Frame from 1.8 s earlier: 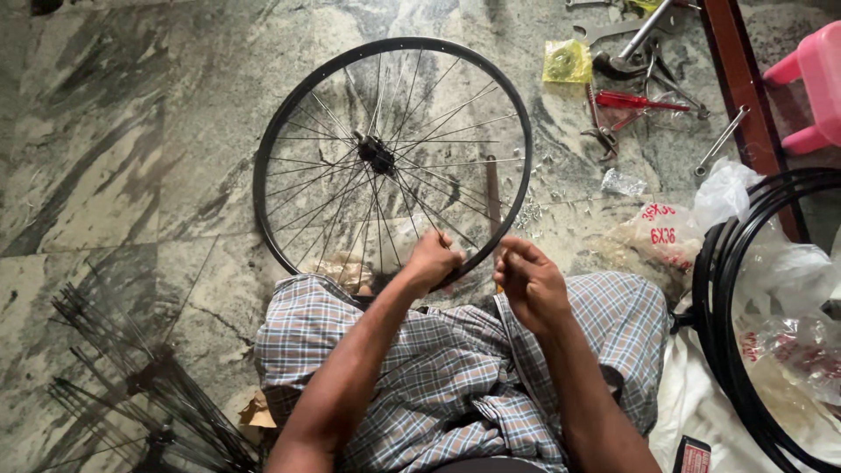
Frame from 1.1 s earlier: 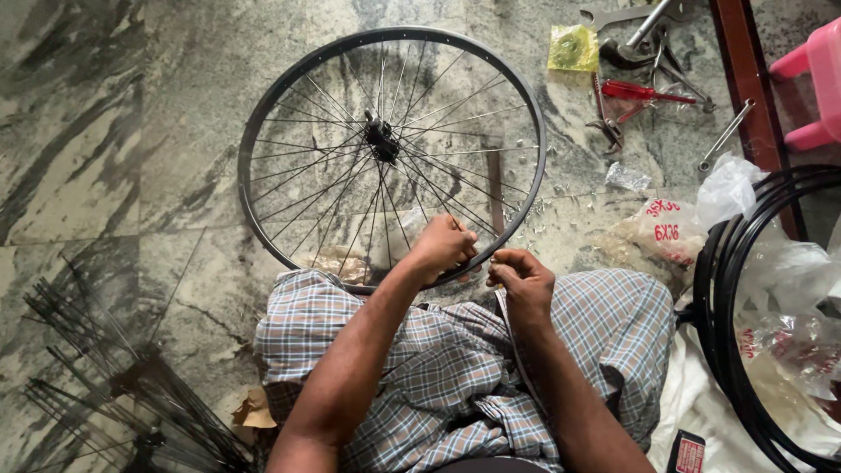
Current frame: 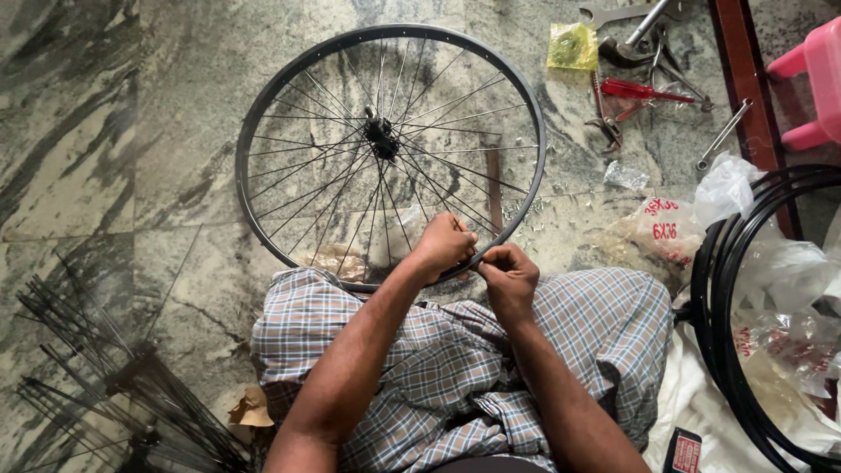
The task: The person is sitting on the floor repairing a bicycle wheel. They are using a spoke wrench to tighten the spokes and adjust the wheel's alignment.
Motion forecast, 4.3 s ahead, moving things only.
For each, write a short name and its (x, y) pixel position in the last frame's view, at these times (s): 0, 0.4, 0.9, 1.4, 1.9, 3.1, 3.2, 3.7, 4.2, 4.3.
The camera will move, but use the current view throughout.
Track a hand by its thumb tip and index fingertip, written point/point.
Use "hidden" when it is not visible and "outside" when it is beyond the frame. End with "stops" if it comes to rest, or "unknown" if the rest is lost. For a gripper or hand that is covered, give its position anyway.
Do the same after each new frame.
left hand: (478, 233)/(470, 243) (471, 239)/(457, 242) (482, 248)/(471, 256) (483, 239)/(471, 251) (485, 245)/(475, 256) (478, 244)/(470, 257) (478, 246)/(472, 258) (441, 260)/(426, 259) (435, 257)/(435, 256) (446, 250)/(444, 253)
right hand: (480, 261)/(486, 260) (475, 262)/(490, 258) (480, 261)/(490, 255) (485, 261)/(492, 254) (483, 263)/(491, 256) (478, 265)/(485, 262) (480, 264)/(484, 260) (522, 242)/(519, 238) (506, 249)/(505, 246) (496, 255)/(496, 253)

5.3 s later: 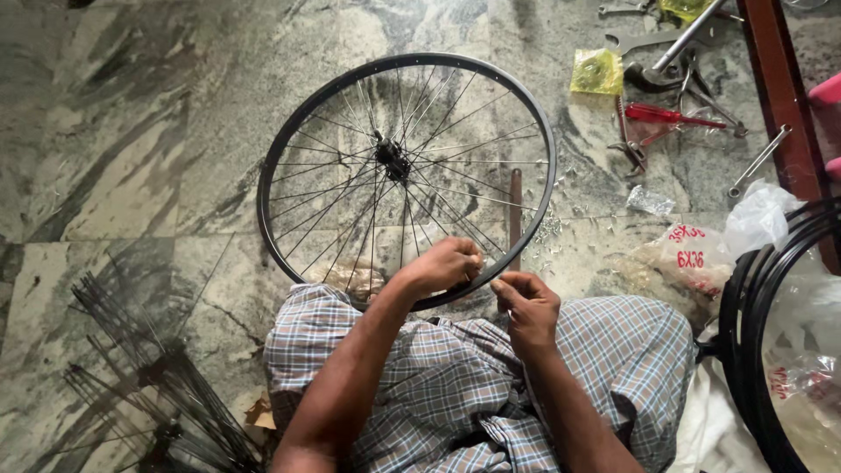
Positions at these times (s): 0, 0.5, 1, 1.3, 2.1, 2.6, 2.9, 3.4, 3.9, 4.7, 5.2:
black spoked bicycle wheel: (402, 173) (401, 175) (409, 175) (408, 175) (410, 173) (402, 172) (403, 171) (421, 162) (422, 167) (408, 160) (407, 163)
left hand: (481, 260)/(479, 270) (487, 265)/(482, 274) (491, 258)/(487, 271) (490, 256)/(486, 270) (490, 254)/(478, 268) (489, 258)/(480, 273) (491, 260)/(491, 264) (515, 292)/(518, 282) (514, 288)/(517, 282) (491, 258)/(484, 274) (488, 256)/(483, 272)
right hand: (500, 284)/(502, 277) (492, 282)/(495, 281) (493, 275)/(499, 275) (492, 277)/(496, 276) (497, 273)/(501, 269) (495, 272)/(497, 269) (419, 189)/(425, 185) (345, 111)/(349, 123) (340, 126)/(340, 134) (492, 286)/(496, 282) (494, 285)/(498, 279)

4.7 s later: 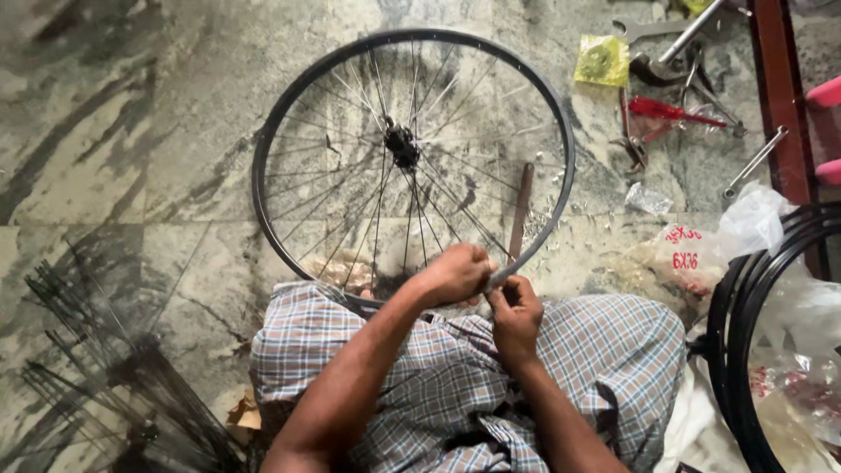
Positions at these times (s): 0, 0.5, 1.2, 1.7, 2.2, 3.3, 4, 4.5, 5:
left hand: (493, 262)/(484, 278) (490, 261)/(484, 276) (492, 258)/(487, 274) (494, 262)/(487, 280) (491, 262)/(485, 280) (484, 269)/(479, 285) (474, 277)/(479, 285) (484, 268)/(476, 280) (484, 267)/(478, 279)
right hand: (490, 289)/(495, 286) (493, 289)/(497, 282) (494, 287)/(497, 283) (493, 289)/(497, 285) (490, 284)/(496, 284) (497, 276)/(504, 278) (474, 224)/(481, 227) (495, 290)/(498, 288) (483, 285)/(489, 284)

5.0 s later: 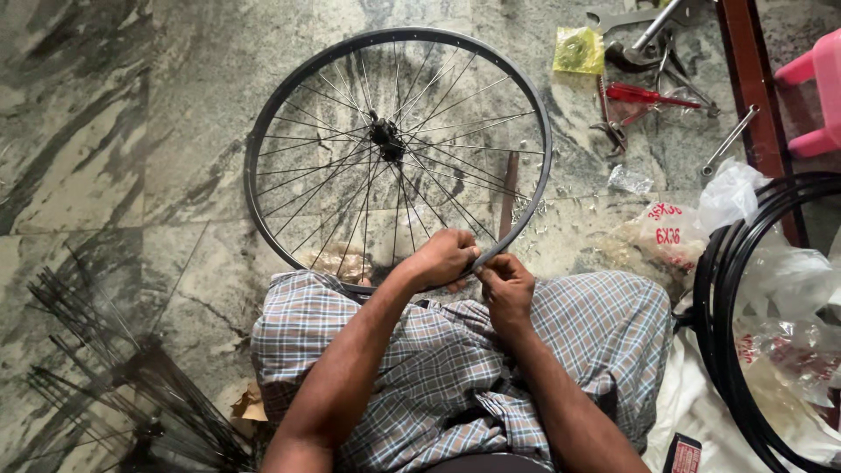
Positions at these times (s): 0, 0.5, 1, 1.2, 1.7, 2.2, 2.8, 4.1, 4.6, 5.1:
black spoked bicycle wheel: (393, 152) (396, 148) (397, 144) (399, 144) (403, 155) (409, 154) (443, 177) (406, 142) (393, 149) (395, 146)
left hand: (480, 248)/(474, 261) (442, 259)/(472, 227) (461, 255)/(460, 252) (471, 252)/(465, 252) (483, 246)/(479, 258) (490, 270)/(486, 272) (501, 294)/(499, 298) (483, 274)/(483, 272) (479, 250)/(476, 261) (480, 246)/(478, 259)
right hand: (480, 266)/(486, 266) (479, 265)/(486, 264) (478, 274)/(484, 270) (479, 270)/(485, 263) (487, 267)/(490, 266) (428, 109)/(429, 116) (372, 61)/(355, 52) unknown

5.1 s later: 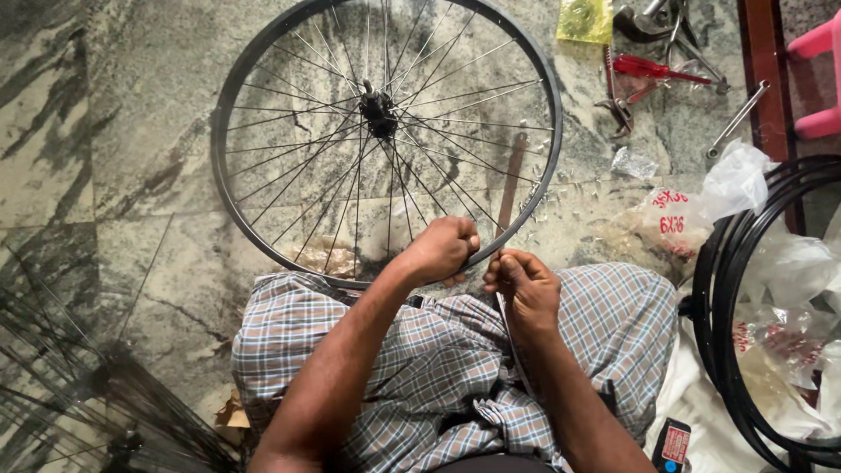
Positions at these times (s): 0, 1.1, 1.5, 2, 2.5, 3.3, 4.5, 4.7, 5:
left hand: (477, 238)/(475, 251) (481, 237)/(480, 249) (477, 241)/(478, 252) (476, 241)/(467, 247) (481, 239)/(467, 253) (483, 241)/(472, 253) (467, 237)/(463, 251) (467, 244)/(454, 260) (441, 257)/(431, 267)
right hand: (505, 261)/(500, 253) (486, 259)/(496, 257) (484, 257)/(494, 254) (482, 261)/(490, 257) (480, 261)/(487, 254) (478, 266)/(484, 258) (475, 266)/(478, 258) (480, 267)/(480, 260) (537, 241)/(532, 229)

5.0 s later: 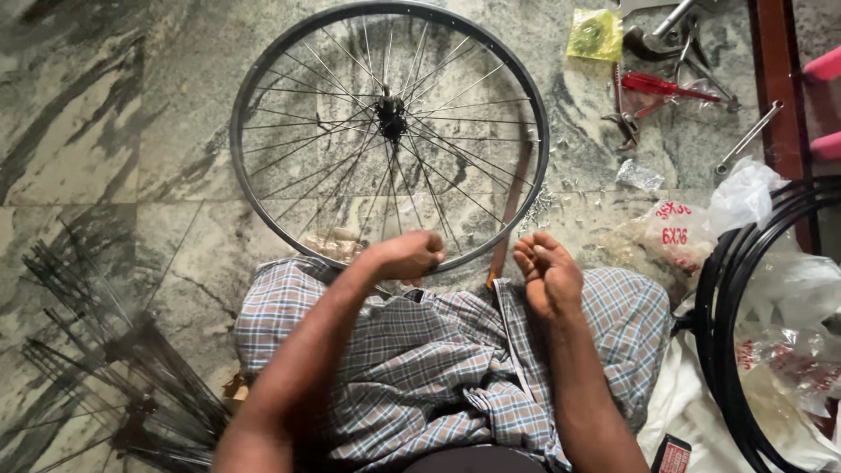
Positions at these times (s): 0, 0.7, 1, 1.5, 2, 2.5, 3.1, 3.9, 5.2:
left hand: (449, 254)/(439, 263) (445, 190)/(426, 206) (432, 159)/(422, 163) (425, 167)/(425, 166) (423, 141)/(420, 145) (422, 145)/(423, 156) (436, 192)/(442, 204) (465, 232)/(459, 238) (480, 227)/(472, 234)
right hand: (543, 243)/(538, 233) (544, 224)/(540, 220) (529, 224)/(529, 223) (498, 243)/(504, 239) (497, 243)/(503, 239) (496, 243)/(501, 239) (509, 239)/(508, 230) (523, 247)/(522, 240) (481, 261)/(486, 261)

